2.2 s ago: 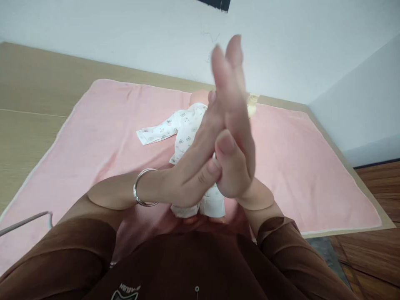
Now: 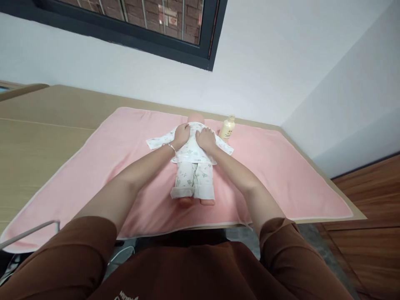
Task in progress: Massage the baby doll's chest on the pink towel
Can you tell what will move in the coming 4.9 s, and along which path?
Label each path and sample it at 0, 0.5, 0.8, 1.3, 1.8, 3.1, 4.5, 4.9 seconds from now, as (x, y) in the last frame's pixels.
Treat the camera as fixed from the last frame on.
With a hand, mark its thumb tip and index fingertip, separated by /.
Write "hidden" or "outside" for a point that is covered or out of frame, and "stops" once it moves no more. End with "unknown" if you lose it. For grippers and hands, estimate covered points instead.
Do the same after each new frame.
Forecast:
baby doll in white patterned pajamas: (195, 155) (194, 157) (194, 158) (193, 160) (194, 165) (193, 170) stops
left hand: (187, 126)/(191, 127) (187, 128)/(190, 127) (191, 128)/(193, 130) (190, 129)/(192, 130) (191, 128)/(192, 130) (191, 130)/(191, 129) (193, 134)/(191, 128) (193, 135)/(191, 129)
right hand: (197, 131)/(202, 128) (199, 127)/(201, 129) (199, 129)/(198, 128) (195, 134)/(196, 130) (196, 131)/(196, 134) (196, 133)/(195, 128) stops

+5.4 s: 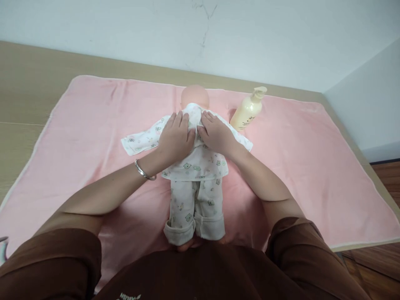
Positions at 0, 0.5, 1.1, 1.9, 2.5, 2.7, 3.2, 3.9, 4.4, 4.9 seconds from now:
left hand: (194, 130)/(188, 115) (191, 126)/(191, 119) (195, 134)/(193, 117) (188, 126)/(188, 115) (190, 128)/(188, 114) (190, 129)/(189, 113) (187, 125)/(188, 113) (193, 99)/(182, 93) (223, 57)/(246, 67) (223, 72)/(238, 77)
right hand: (200, 126)/(200, 114) (198, 132)/(196, 121) (202, 127)/(201, 114) (201, 126)/(196, 106) (197, 132)/(192, 113) (199, 131)/(192, 114) (194, 131)/(188, 116) (204, 167)/(189, 149) (248, 96)/(249, 77) (243, 91)/(245, 92)

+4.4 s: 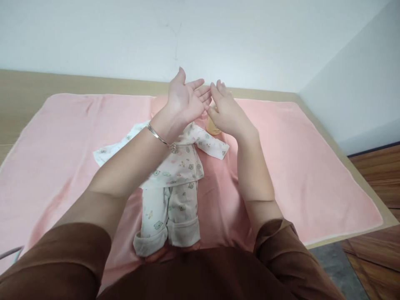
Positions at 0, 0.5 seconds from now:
left hand: (179, 68)/(206, 76) (183, 81)/(202, 85)
right hand: (206, 101)/(208, 84) (205, 97)/(210, 98)

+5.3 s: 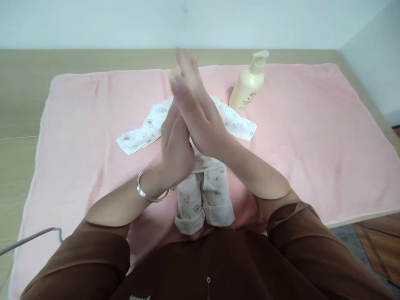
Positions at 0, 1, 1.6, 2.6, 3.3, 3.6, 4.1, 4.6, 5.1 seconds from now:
left hand: (189, 106)/(202, 113) (178, 110)/(188, 103) (172, 112)/(176, 101) (171, 113)/(173, 99) (183, 115)/(175, 99) (183, 113)/(176, 100) (182, 117)/(176, 100) (179, 113)/(179, 99) (182, 110)/(182, 100)
right hand: (172, 73)/(165, 53) (190, 119)/(178, 109) (182, 133)/(171, 124) (187, 132)/(178, 115) (194, 111)/(197, 94) (191, 125)/(197, 106) (192, 125)/(196, 106) (192, 123)/(191, 103) (192, 125)/(188, 104)

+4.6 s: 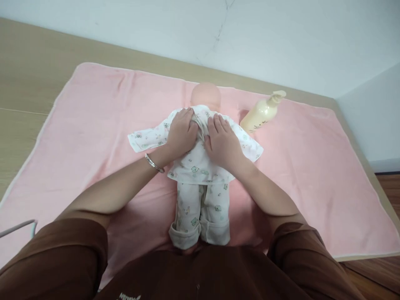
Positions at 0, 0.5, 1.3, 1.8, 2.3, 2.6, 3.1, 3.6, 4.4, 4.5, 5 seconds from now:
left hand: (196, 124)/(198, 111) (200, 122)/(200, 112) (203, 125)/(200, 113) (205, 125)/(200, 111) (207, 134)/(199, 115) (201, 126)/(196, 111) (206, 131)/(201, 114) (205, 130)/(199, 114) (203, 123)/(200, 113) (201, 119)/(201, 111) (199, 121)/(202, 115)
right hand: (207, 136)/(209, 118) (206, 138)/(206, 118) (207, 131)/(210, 113) (210, 127)/(214, 112) (213, 123)/(218, 111) (206, 134)/(209, 118) (215, 120)/(215, 110) (212, 125)/(215, 111) (207, 132)/(209, 116) (203, 137)/(204, 119) (204, 137)/(204, 120)

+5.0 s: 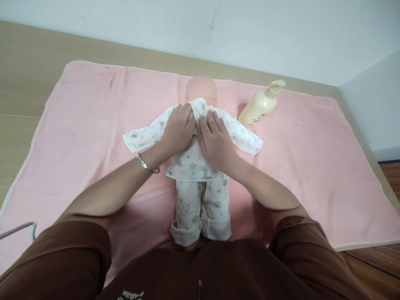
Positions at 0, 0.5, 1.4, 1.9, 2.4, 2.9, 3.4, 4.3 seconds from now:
left hand: (195, 117)/(198, 110) (191, 121)/(194, 109) (192, 121)/(194, 111) (190, 118)/(196, 110) (182, 107)/(184, 102) (246, 65)/(258, 76) (248, 65)/(267, 78) (196, 66)/(222, 77)
right hand: (201, 133)/(200, 116) (224, 111)/(218, 89) (204, 125)/(195, 107) (198, 126)/(194, 110) (207, 153)/(197, 127) (263, 116)/(279, 75) (256, 104)/(262, 81) (244, 83)/(262, 89)

